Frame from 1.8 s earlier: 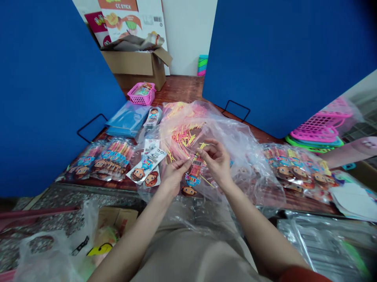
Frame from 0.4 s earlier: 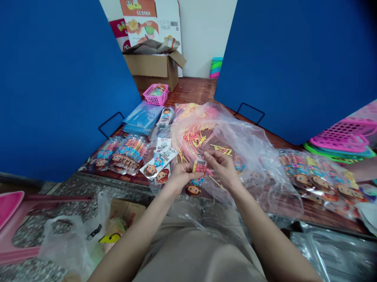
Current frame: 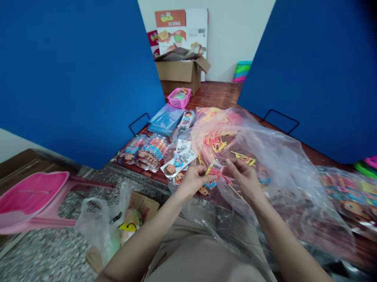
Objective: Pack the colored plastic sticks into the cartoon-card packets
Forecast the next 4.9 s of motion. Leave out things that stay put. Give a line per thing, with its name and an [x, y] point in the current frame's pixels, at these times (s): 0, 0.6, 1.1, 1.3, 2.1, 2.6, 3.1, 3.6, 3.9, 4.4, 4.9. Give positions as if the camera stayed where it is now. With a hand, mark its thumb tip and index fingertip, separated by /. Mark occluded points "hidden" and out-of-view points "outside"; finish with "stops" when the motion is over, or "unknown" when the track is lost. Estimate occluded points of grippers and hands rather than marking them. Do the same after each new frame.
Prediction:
cartoon-card packet: [210, 177] [132, 149] stops
cartoon-card packet: [179, 162] [179, 162] [180, 162] [180, 160] [211, 185] [206, 192] [207, 183] [213, 181] [218, 182] [223, 186] [224, 184]
bunch of pink and yellow plastic sticks: hidden hidden hidden hidden hidden hidden [232, 154] [243, 157] [248, 157] [249, 150] [245, 157]
left hand: [217, 176]/[213, 176] [139, 141]/[133, 138] [183, 159]/[178, 154] [179, 150]/[175, 148] [219, 177]/[216, 179] [212, 183]/[209, 186] [214, 173]/[210, 174] [219, 167]/[216, 171] [222, 168]/[220, 174] [232, 169]/[230, 171] [232, 169]/[229, 169]
right hand: [226, 163]/[223, 164] [213, 171]/[211, 171] [224, 168]/[221, 169] [231, 165]/[228, 165] [232, 161]/[228, 157] [217, 171]/[218, 166] [228, 160]/[227, 162] [235, 159]/[239, 168] [246, 153]/[236, 160] [248, 148]/[232, 154] [244, 151]/[238, 153]

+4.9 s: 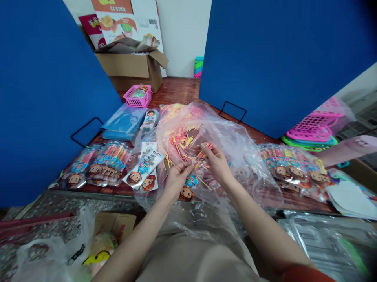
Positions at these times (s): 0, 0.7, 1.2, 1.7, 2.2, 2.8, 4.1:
cartoon-card packet: [190, 183] [190, 181] [192, 176] [162, 171] [118, 169] [79, 166] [79, 166]
bunch of pink and yellow plastic sticks: [204, 152] [194, 169] [196, 166] [170, 159] hidden hidden hidden
left hand: [195, 165]/[194, 166] [193, 163]/[194, 162] [196, 167]/[195, 166] [173, 164]/[173, 163] unknown
right hand: [202, 147]/[199, 149] [194, 159]/[196, 164] [193, 157]/[200, 161] [194, 158]/[193, 154] [184, 163]/[186, 164] [206, 151]/[202, 149] [203, 146]/[200, 146]

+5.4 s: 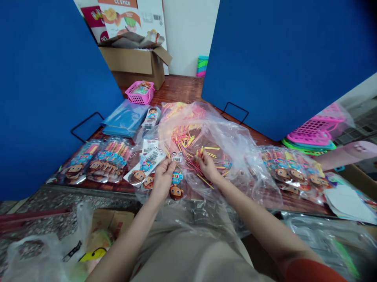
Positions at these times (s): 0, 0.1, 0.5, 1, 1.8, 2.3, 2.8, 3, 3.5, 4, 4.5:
cartoon-card packet: [177, 179] [178, 181] [180, 181] [189, 184] [188, 180] [188, 175] [181, 178] [180, 178] [180, 180] [186, 181] [190, 181]
bunch of pink and yellow plastic sticks: [199, 154] [199, 154] [205, 153] [205, 146] [200, 151] [192, 164] [185, 168] [184, 169] [184, 170] [190, 171] [194, 170]
small bunch of yellow plastic sticks: hidden hidden hidden hidden hidden hidden hidden hidden hidden [200, 144] [196, 159]
left hand: [177, 161]/[175, 168] [178, 162]/[176, 169] [184, 165]/[180, 169] [194, 168]/[190, 169] [191, 165]/[190, 165] [192, 161]/[190, 161] [184, 161]/[182, 162] [184, 162]/[183, 163] [184, 164]/[183, 164] [190, 164]/[188, 164] [193, 163]/[192, 164]
right hand: [196, 155]/[196, 156] [196, 156]/[195, 156] [201, 151]/[200, 155] [204, 140]/[195, 150] [196, 152]/[187, 154] [201, 147]/[192, 145] [212, 149]/[207, 149] [211, 149]/[207, 148] [208, 151]/[208, 153] [203, 142]/[205, 140] [197, 156]/[196, 156]

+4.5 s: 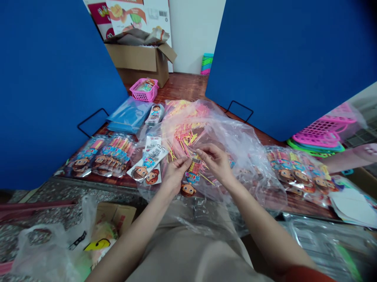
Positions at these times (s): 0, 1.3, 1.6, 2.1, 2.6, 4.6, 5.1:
cartoon-card packet: [191, 177] [195, 172] [197, 173] [145, 168] [84, 153] stops
cartoon-card packet: [148, 161] [148, 161] [148, 161] [148, 161] [148, 161] [179, 173] [191, 180]
bunch of pink and yellow plastic sticks: [195, 167] [199, 163] [200, 165] [155, 154] hidden hidden hidden
left hand: [194, 160]/[194, 161] [203, 174]/[199, 172] [203, 174]/[199, 173] [160, 164]/[158, 160] [96, 147]/[87, 145] [181, 156]/[177, 165] [199, 163]/[194, 168]
right hand: [199, 153]/[198, 153] [199, 157]/[204, 160] [199, 159]/[204, 162] [198, 160]/[197, 151] [192, 163]/[192, 161] [207, 148]/[208, 154] [216, 141]/[216, 143]

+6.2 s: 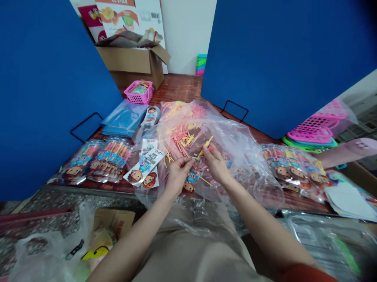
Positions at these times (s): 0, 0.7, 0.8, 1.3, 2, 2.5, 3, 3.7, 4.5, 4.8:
cartoon-card packet: [190, 177] [168, 177] [167, 177] [169, 180] [179, 182] [185, 181] [186, 181] [178, 178] [181, 182] [187, 184]
bunch of pink and yellow plastic sticks: hidden hidden hidden [192, 130] [202, 145] [208, 141] [197, 152] [182, 165] [186, 168] [191, 171]
few pink and yellow plastic sticks: hidden hidden hidden hidden hidden hidden hidden hidden [214, 148] [205, 150]
left hand: [195, 162]/[194, 162] [169, 160]/[169, 164] [168, 160]/[167, 165] [172, 161]/[170, 166] [184, 165]/[182, 168] [190, 164]/[188, 168] [190, 165]/[188, 165] [180, 162]/[178, 163] [185, 167]/[183, 167] [191, 166]/[189, 167]
right hand: [205, 146]/[199, 149] [192, 141]/[186, 142] [191, 141]/[187, 142] [191, 134]/[191, 134] [198, 143]/[199, 144] [210, 137]/[209, 138] [194, 152]/[190, 151] [202, 167]/[192, 162] [213, 143]/[213, 147] [206, 145]/[206, 147]

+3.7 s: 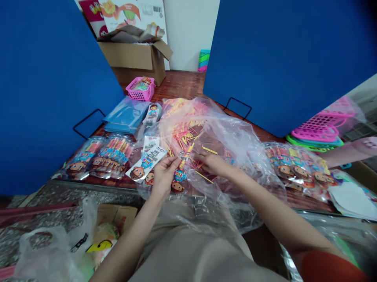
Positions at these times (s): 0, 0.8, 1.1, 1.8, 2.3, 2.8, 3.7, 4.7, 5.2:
cartoon-card packet: [180, 175] [183, 180] [189, 181] [195, 180] [195, 180] [198, 176] [196, 172] [84, 156] [81, 161]
bunch of pink and yellow plastic sticks: [184, 162] [188, 166] [193, 168] [198, 168] [198, 170] [202, 167] [198, 165] hidden hidden
few pink and yellow plastic sticks: hidden [216, 145] [207, 147] [203, 153] hidden hidden hidden hidden hidden
left hand: [182, 159]/[179, 160] [187, 164]/[185, 164] [193, 163]/[191, 165] [195, 163]/[194, 163] [196, 163]/[194, 163] [203, 169]/[200, 167] [203, 174]/[200, 173] [95, 153]/[81, 154] [152, 160]/[144, 157]
right hand: [204, 165]/[194, 160] [215, 141]/[215, 144] [208, 142]/[208, 144] [207, 149]/[203, 145] [203, 160]/[198, 162] [202, 159]/[205, 163] [204, 157]/[204, 148] [187, 170]/[186, 169] [195, 167]/[192, 165]

